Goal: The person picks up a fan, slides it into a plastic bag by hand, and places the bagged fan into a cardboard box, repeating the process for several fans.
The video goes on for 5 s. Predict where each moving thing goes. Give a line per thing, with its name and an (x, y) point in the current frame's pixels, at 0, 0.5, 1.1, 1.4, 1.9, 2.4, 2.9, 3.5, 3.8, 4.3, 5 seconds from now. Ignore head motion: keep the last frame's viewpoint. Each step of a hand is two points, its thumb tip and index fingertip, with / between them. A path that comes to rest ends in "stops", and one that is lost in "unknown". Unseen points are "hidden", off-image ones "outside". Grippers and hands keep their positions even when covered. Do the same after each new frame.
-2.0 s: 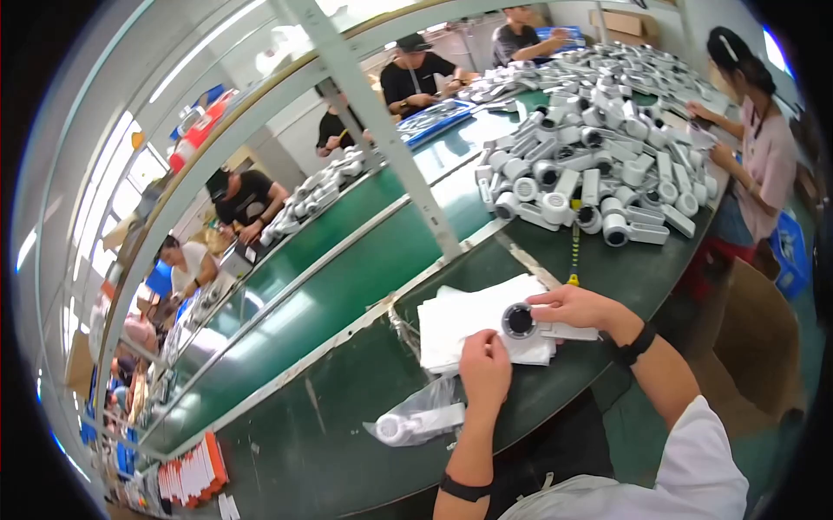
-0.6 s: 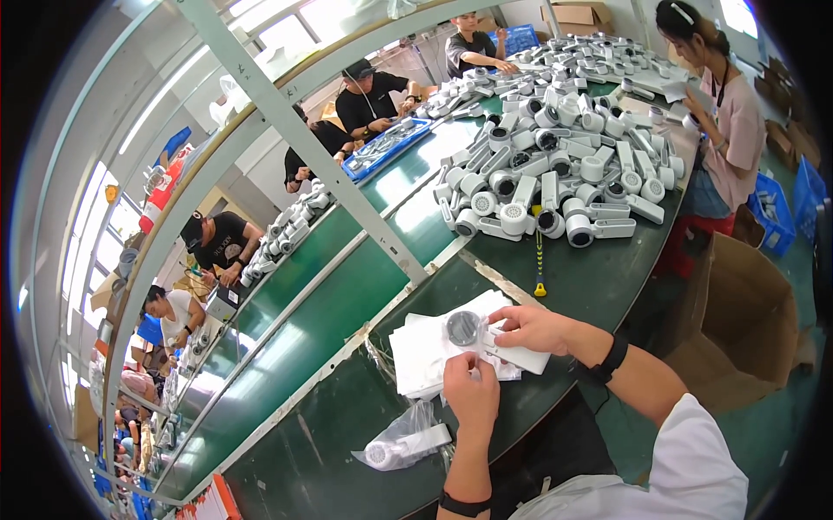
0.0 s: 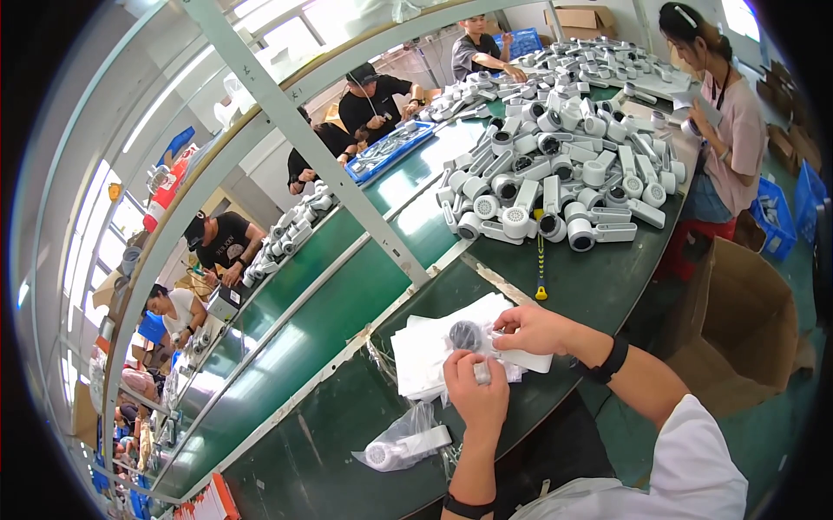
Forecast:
white handheld fan: (492, 346) (492, 346) (490, 329) (491, 325) (462, 334) (441, 346) (351, 487) (371, 489) (375, 491) (374, 490) (375, 470)
clear plastic bag: (471, 343) (472, 340) (470, 320) (481, 316) (458, 328) (438, 334) (351, 482) (366, 486) (369, 488) (368, 486) (367, 469)
white fan in a clear bag: (405, 446) (405, 446) (405, 446) (405, 446) (405, 446) (405, 446) (405, 446) (418, 446) (415, 449) (427, 446) (403, 456)
left hand: (489, 355)/(480, 360) (502, 353)/(497, 348) (479, 359)/(475, 353) (497, 369)/(496, 365) (486, 356)/(458, 344) (438, 373)/(430, 371) (350, 507)/(349, 505) (397, 510)/(376, 509) (392, 515)/(378, 514) (403, 519)/outside (405, 479)/(376, 471)
right hand: (495, 345)/(493, 332) (498, 339)/(489, 323) (499, 312)/(490, 320) (503, 305)/(494, 314) (486, 336)/(486, 338) (493, 392)/(492, 384) (487, 436)/(478, 421) (452, 463)/(427, 439) (437, 472)/(411, 452) (418, 504)/(418, 496) (432, 491)/(415, 454)

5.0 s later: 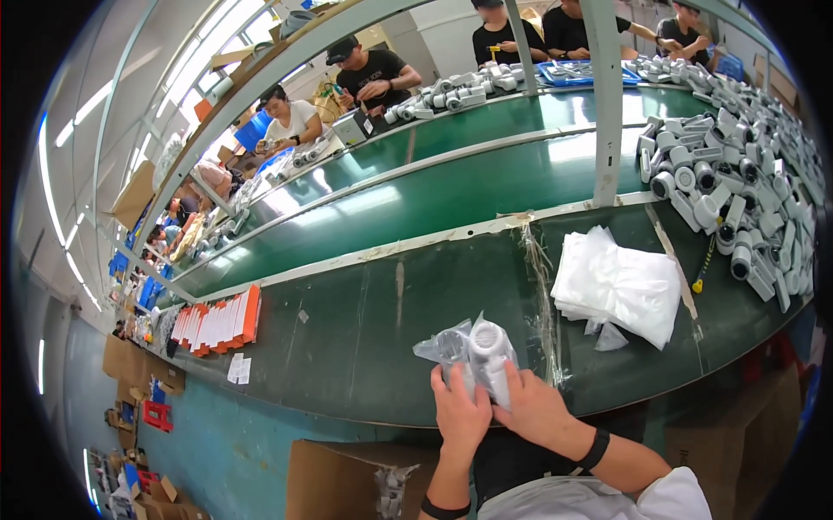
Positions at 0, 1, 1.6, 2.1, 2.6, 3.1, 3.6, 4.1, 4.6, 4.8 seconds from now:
white handheld fan: (456, 360) (460, 361) (340, 436) outside outside hidden hidden hidden hidden hidden
clear plastic bag: (449, 355) (457, 352) (333, 429) (385, 519) outside hidden hidden hidden hidden hidden
white fan in a clear bag: (493, 360) (503, 357) (378, 428) (395, 516) outside hidden hidden hidden hidden hidden
white handheld fan: (752, 272) (752, 272) (752, 272) (752, 272) (752, 272) (752, 272) (752, 272) (752, 272) (748, 294) (734, 314)
left hand: (480, 386)/(456, 362) (497, 398)/(475, 378) (393, 463)/(359, 445) outside outside (378, 501)/(378, 506) (506, 414)/(511, 392) (616, 355)/(611, 322) (638, 333)/(637, 321) (638, 328)/(635, 321)
right hand: (499, 412)/(510, 365) (556, 397)/(557, 393) (551, 398)/(554, 397) (520, 411)/(527, 403) (544, 422)/(553, 400) (492, 431)/(498, 421) (668, 378)/(676, 367) (748, 298)/(761, 278) (744, 319)/(752, 307) (723, 338)/(725, 326)

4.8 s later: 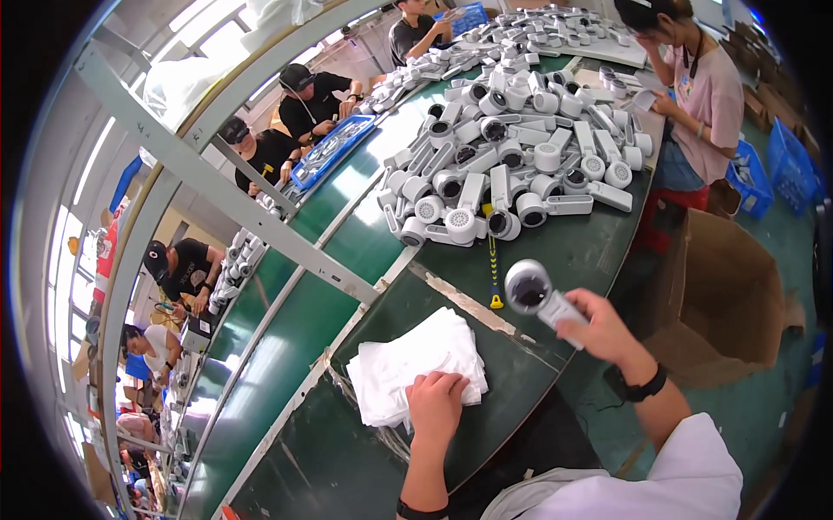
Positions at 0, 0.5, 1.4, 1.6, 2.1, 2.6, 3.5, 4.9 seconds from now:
white handheld fan: (548, 303) (481, 350) (529, 333) (525, 335) (542, 337) (522, 341) (494, 347) (459, 339)
left hand: (464, 383)/(458, 378) (456, 378)/(452, 372) outside outside (490, 512)/(493, 512) (485, 517)/(489, 517) (466, 386)/(459, 385) (435, 384)/(435, 383)
right hand: (557, 326)/(555, 307) (478, 389)/(490, 358) (513, 364)/(523, 337) (516, 361)/(527, 338) (545, 367)/(562, 343) (519, 377)/(534, 349) (487, 376)/(493, 363) (462, 366)/(470, 345)

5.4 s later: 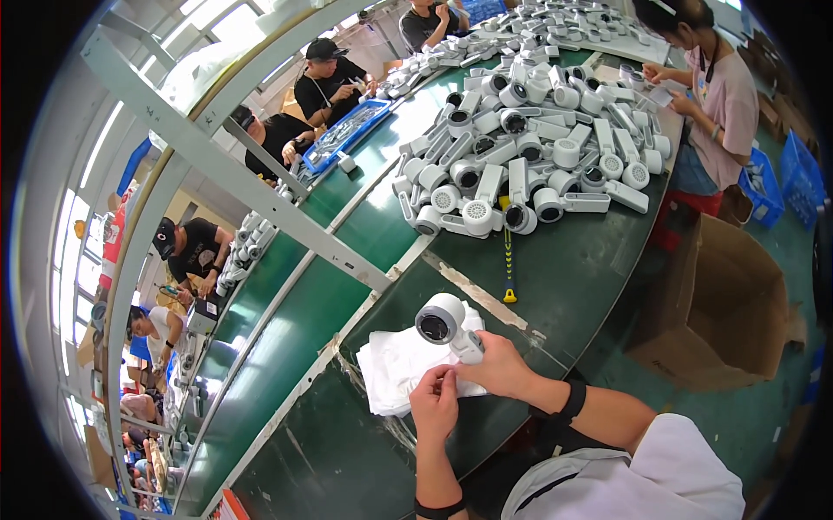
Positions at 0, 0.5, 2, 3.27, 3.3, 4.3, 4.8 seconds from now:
white handheld fan: (457, 335) (461, 334) (490, 365) (465, 357) (464, 357) (471, 352) (426, 393)
clear plastic bag: (432, 364) (431, 364) (439, 365) (446, 357) (445, 358) (455, 343) (428, 386)
left hand: (450, 372)/(452, 370) (455, 370)/(450, 363) (440, 378)/(438, 367) (475, 386)/(471, 381) (474, 384)/(471, 380) (466, 392)/(448, 381) (412, 387)/(429, 364)
right hand: (458, 367)/(466, 346) (464, 361)/(470, 339) (493, 367)/(468, 347) (470, 360)/(475, 343) (470, 360)/(473, 342) (477, 341)/(467, 339) (481, 374)/(473, 363)

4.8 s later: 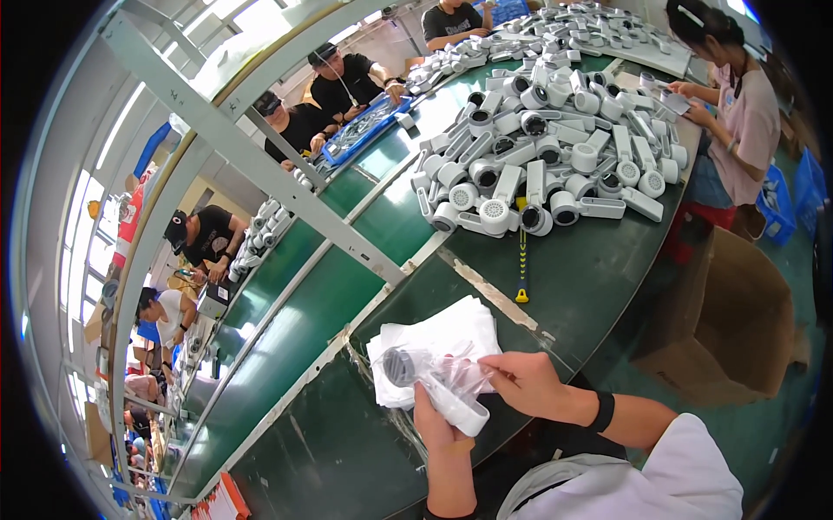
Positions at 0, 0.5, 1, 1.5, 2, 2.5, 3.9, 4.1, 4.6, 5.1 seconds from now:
white handheld fan: (433, 386) (358, 412) (307, 454) (311, 470) stops
clear plastic bag: (436, 380) (357, 408) (305, 451) (307, 466) stops
white handheld fan: (581, 207) (581, 207) (581, 207) (591, 214) (539, 329) (512, 337) (506, 363) (499, 359) (483, 352) (473, 359)
left hand: (420, 381)/(438, 359) (340, 422)/(354, 405) (313, 465)/(312, 476) (316, 469)/(300, 478) (489, 371)/(480, 366) (472, 363)/(470, 360) (454, 371)/(454, 364) (448, 375)/(448, 368) (473, 378)/(470, 373) (479, 384)/(480, 379)
right hand: (489, 371)/(482, 359) (483, 396)/(481, 388) (592, 231)/(597, 204) (600, 234)/(602, 216) (544, 347)/(540, 331) (509, 365)/(510, 344) (509, 368)/(489, 329) (504, 363)/(479, 341) (490, 358)/(478, 330) (482, 360)/(473, 327)

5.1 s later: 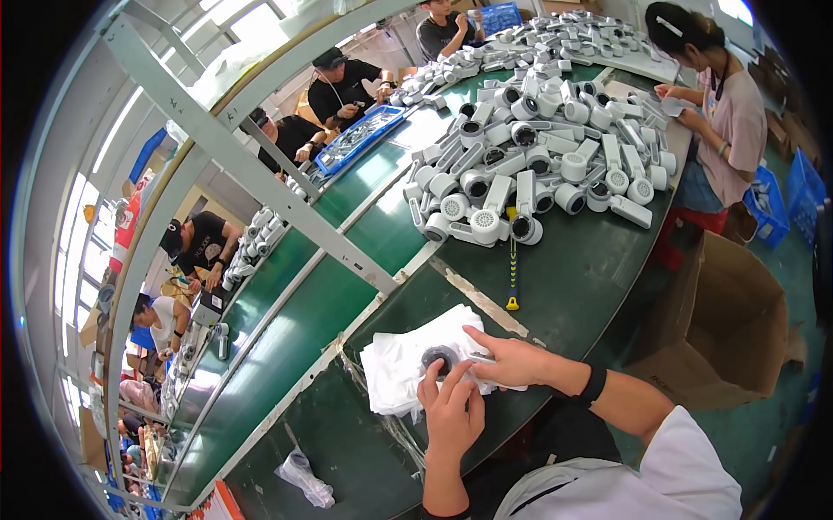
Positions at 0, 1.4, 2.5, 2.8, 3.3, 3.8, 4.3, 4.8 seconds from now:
white handheld fan: (466, 367) (479, 343) (420, 398) (320, 453) (318, 460) stops
clear plastic bag: (445, 364) (460, 330) (425, 390) (319, 449) (315, 456) stops
white handheld fan: (525, 208) (525, 208) (525, 208) (525, 208) (525, 208) (541, 239) (495, 337) (479, 335)
left hand: (472, 391)/(473, 386) (462, 380)/(459, 377) (409, 390)/(422, 374) (336, 453)/(311, 444) (341, 450)/(308, 447) (474, 378)/(469, 373) (457, 370)/(456, 365) (445, 367)/(445, 363)
right hand: (474, 367)/(466, 335) (479, 340)/(475, 348) (493, 370)/(490, 367) (540, 330)/(538, 324) (532, 212)/(515, 201) (545, 250)/(538, 236) (486, 370)/(488, 336) (477, 361)/(486, 330)

